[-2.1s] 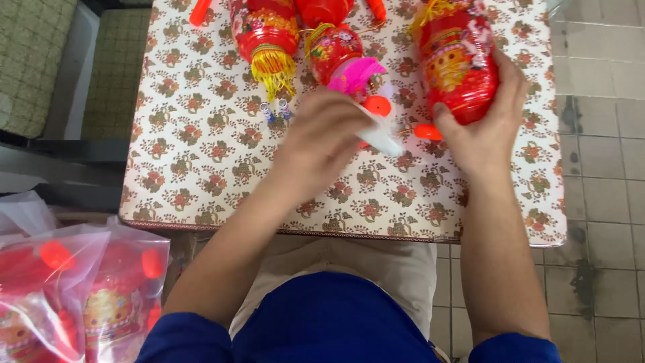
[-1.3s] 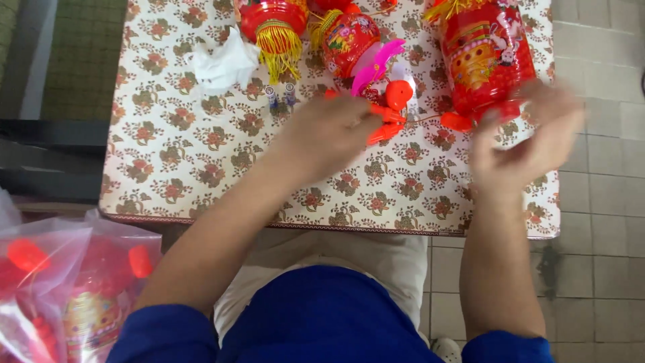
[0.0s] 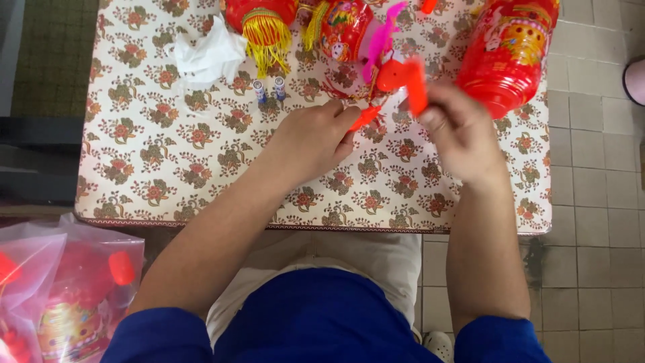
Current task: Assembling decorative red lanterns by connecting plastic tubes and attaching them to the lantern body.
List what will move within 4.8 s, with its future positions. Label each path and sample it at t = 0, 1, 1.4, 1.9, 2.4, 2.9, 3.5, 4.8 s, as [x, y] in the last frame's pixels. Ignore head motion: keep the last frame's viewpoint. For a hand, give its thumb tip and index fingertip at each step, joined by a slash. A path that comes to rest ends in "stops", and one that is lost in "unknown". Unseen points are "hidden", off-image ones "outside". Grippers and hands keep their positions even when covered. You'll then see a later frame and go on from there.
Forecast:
large red cylindrical lantern: [509, 52] [509, 52] [509, 52] [520, 43] [517, 8] [523, 10] [511, 23] [511, 23]
small round red lantern with pink top: [353, 32] [353, 32] [353, 32] [353, 32] [353, 32] [353, 32] [353, 32] [348, 47]
orange-red plastic handle tube: [358, 123] [364, 125] [363, 124] [365, 127] [365, 127] [356, 130] [345, 132] [326, 155]
orange-red plastic handle tube: [416, 87] [366, 165] [376, 153] [396, 154] [424, 149] [456, 142] stops
small orange-red handle cap: [373, 111] [383, 108] [381, 108] [383, 110] [383, 110] [375, 114] [365, 118] [346, 150]
left hand: [349, 132]/[354, 121] [360, 140]/[360, 115] [359, 133]/[358, 114] [375, 161]/[381, 147] [473, 164]/[464, 145] [412, 107]/[382, 136] [346, 140]/[341, 112] [330, 166]/[323, 150]
right hand: [418, 112]/[410, 93] [398, 168]/[384, 144] [457, 112]/[455, 101] [476, 83]/[553, 33] [484, 52]/outside [518, 41]/outside [389, 124]/[369, 112] [338, 161]/[336, 142]

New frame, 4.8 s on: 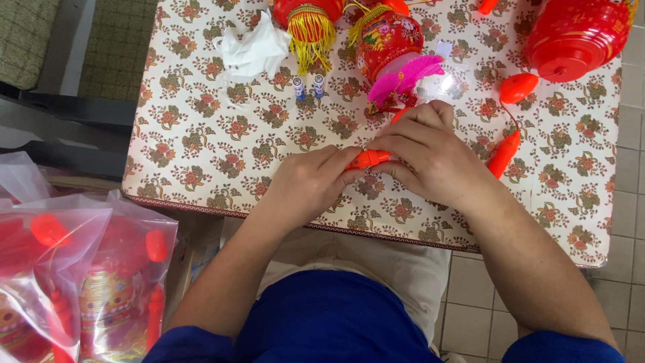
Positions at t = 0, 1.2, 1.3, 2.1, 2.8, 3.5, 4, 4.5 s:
small round red lantern with pink top: [393, 50] [400, 45] [400, 46] [404, 47] [404, 45] [406, 44] [405, 41] [418, 38]
orange-red plastic handle tube: [358, 161] [356, 162] [354, 163] [352, 161] [349, 163] [351, 162] [349, 161] [283, 152]
small orange-red handle cap: [379, 156] [376, 155] [376, 155] [377, 153] [374, 156] [377, 153] [374, 150] [382, 138]
left hand: [361, 171]/[356, 154] [361, 171]/[357, 152] [362, 170]/[356, 152] [360, 167]/[351, 149] [357, 166]/[348, 153] [360, 166]/[345, 157] [361, 166]/[351, 150] [306, 156]/[302, 139]
right hand: [370, 167]/[370, 147] [370, 167]/[364, 143] [368, 165]/[365, 146] [369, 158]/[369, 146] [373, 145]/[372, 145] [368, 153]/[369, 143] [367, 159]/[368, 139] [367, 146]/[373, 133]

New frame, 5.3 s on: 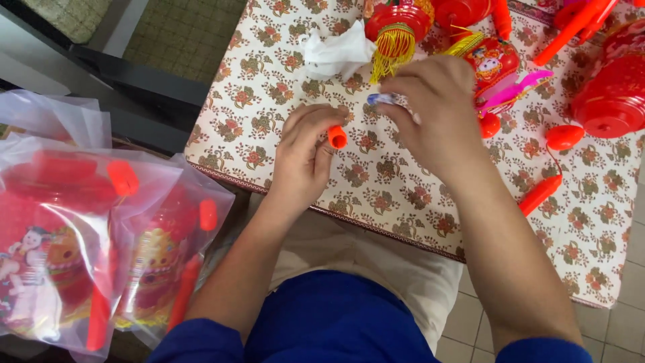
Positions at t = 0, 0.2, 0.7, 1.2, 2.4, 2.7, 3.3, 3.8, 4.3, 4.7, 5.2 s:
orange-red plastic handle tube: [336, 136] [351, 145] [359, 153] [366, 141] [377, 137] [385, 143] [383, 143] [413, 166] [408, 168] [395, 142] [394, 144]
small orange-red handle cap: [471, 169] [479, 173] [479, 173] [479, 173] [479, 173] [479, 173] [479, 173] [479, 173] [464, 173] [423, 143] [407, 142]
blue and white battery: [386, 100] [413, 138] [387, 171] hidden hidden hidden hidden hidden hidden hidden hidden
blue and white battery: [391, 98] [391, 98] [391, 98] [391, 98] [407, 128] [403, 138] hidden hidden [413, 171] [402, 141] [403, 143]
left hand: [328, 135]/[342, 119] [345, 138]/[356, 130] [351, 144]/[365, 136] [352, 144]/[372, 129] [368, 146]/[386, 123] [375, 154]/[394, 129] [381, 153]/[395, 127] [410, 176]/[421, 159] [411, 177]/[417, 160] [400, 153]/[406, 132] [393, 151]/[399, 138]
right hand: [372, 109]/[380, 88] [410, 145]/[423, 134] [388, 180]/[393, 169] [385, 158]/[389, 113] [424, 129]/[420, 111] [411, 140]/[404, 124] [468, 188]/[444, 172] [545, 166]/[503, 151] [486, 173]/[468, 160] [443, 143]/[434, 128] [426, 145]/[421, 128]

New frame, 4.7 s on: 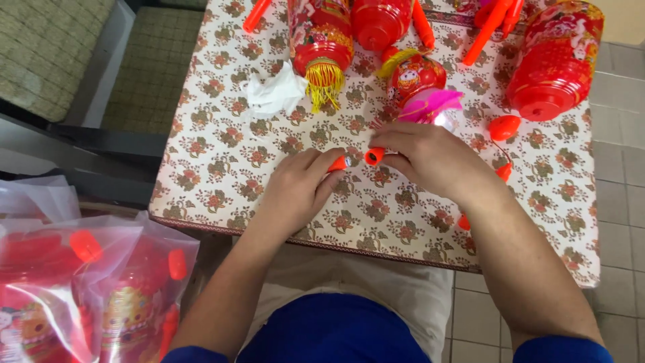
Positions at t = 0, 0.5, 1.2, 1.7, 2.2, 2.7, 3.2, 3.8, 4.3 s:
orange-red plastic handle tube: [336, 164] [335, 166] [340, 169] [346, 173] [346, 175] [350, 175] [329, 182] [343, 179] [347, 177]
small orange-red handle cap: [374, 156] [361, 156] [356, 165] [361, 168] [358, 172] [365, 171] [367, 168] [371, 168] [374, 168]
left hand: [342, 173]/[343, 154] [336, 172]/[338, 160] [338, 177]/[342, 163] [342, 180]/[344, 170] [343, 183]/[346, 173] [346, 182]/[349, 175] [333, 185]/[341, 164] [316, 179]/[333, 169] [320, 189]/[333, 169]
right hand: [380, 157]/[370, 145] [369, 160]/[362, 145] [359, 169]/[353, 156] [355, 176]/[351, 159] [350, 180]/[345, 163] [356, 180]/[355, 164] [357, 177]/[350, 158] [364, 183]/[353, 162] [368, 181]/[358, 160]

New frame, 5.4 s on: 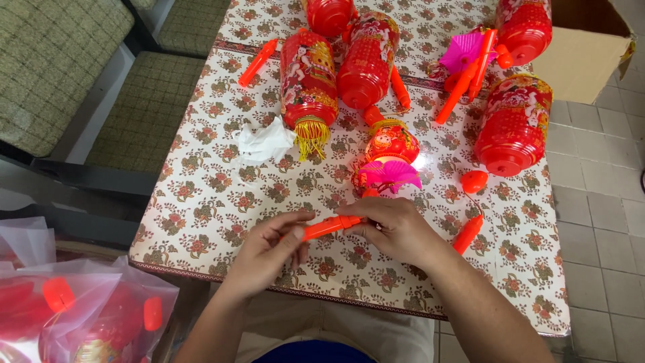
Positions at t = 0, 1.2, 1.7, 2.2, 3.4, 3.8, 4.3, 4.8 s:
small round red lantern with pink top: [390, 152] [390, 152] [390, 152] [390, 152] [394, 155] [283, 153] [217, 190] [206, 197]
orange-red plastic handle tube: [326, 227] [330, 236] [334, 236] [334, 222] [399, 262] [384, 236] [346, 225] [345, 223]
small orange-red handle cap: [351, 221] [348, 225] [348, 226] [344, 200] [364, 251] [364, 232] [332, 221] [327, 220]
left hand: [300, 234]/[315, 217] [316, 243]/[331, 228] [319, 253]/[328, 230] [321, 236]/[330, 219] [407, 177]/[389, 124] [297, 179]/[246, 119] [224, 221]/[191, 179] [194, 212]/[208, 193]
right hand: [351, 227]/[340, 210] [348, 237]/[332, 218] [346, 237]/[339, 222] [360, 211]/[376, 211] [382, 261]/[393, 263] [381, 245]/[376, 238] [352, 231]/[341, 223] [348, 229]/[337, 219]

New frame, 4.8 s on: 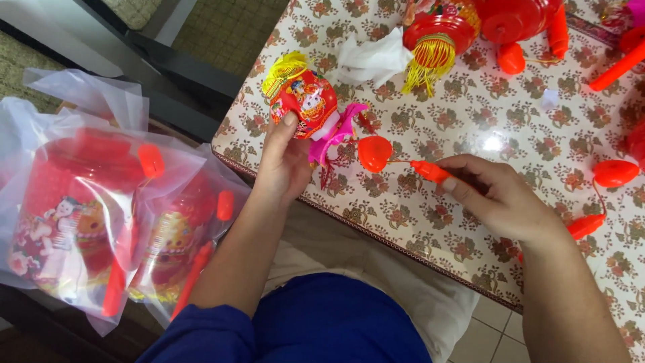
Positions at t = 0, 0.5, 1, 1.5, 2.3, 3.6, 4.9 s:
small round red lantern with pink top: [306, 105] [305, 106] [308, 113] [306, 116] [306, 118] [313, 97] [311, 111]
orange-red plastic handle tube: [443, 177] [444, 180] [459, 181] [453, 186] [456, 186] [465, 179] [465, 180]
small orange-red handle cap: [422, 168] [418, 171] [431, 174] [424, 179] [428, 179] [436, 170] [438, 173]
left hand: [295, 117]/[308, 102] [290, 121]/[302, 104] [289, 139]/[270, 109] [281, 144]/[285, 95] [282, 144]/[287, 98] [295, 125]/[289, 81] [286, 143]/[289, 93]
right hand: [446, 185]/[433, 171] [442, 185]/[430, 171] [455, 188]/[444, 175] [449, 195]/[440, 180] [452, 197]/[443, 178] [457, 186]/[450, 170] [458, 185]/[451, 177]

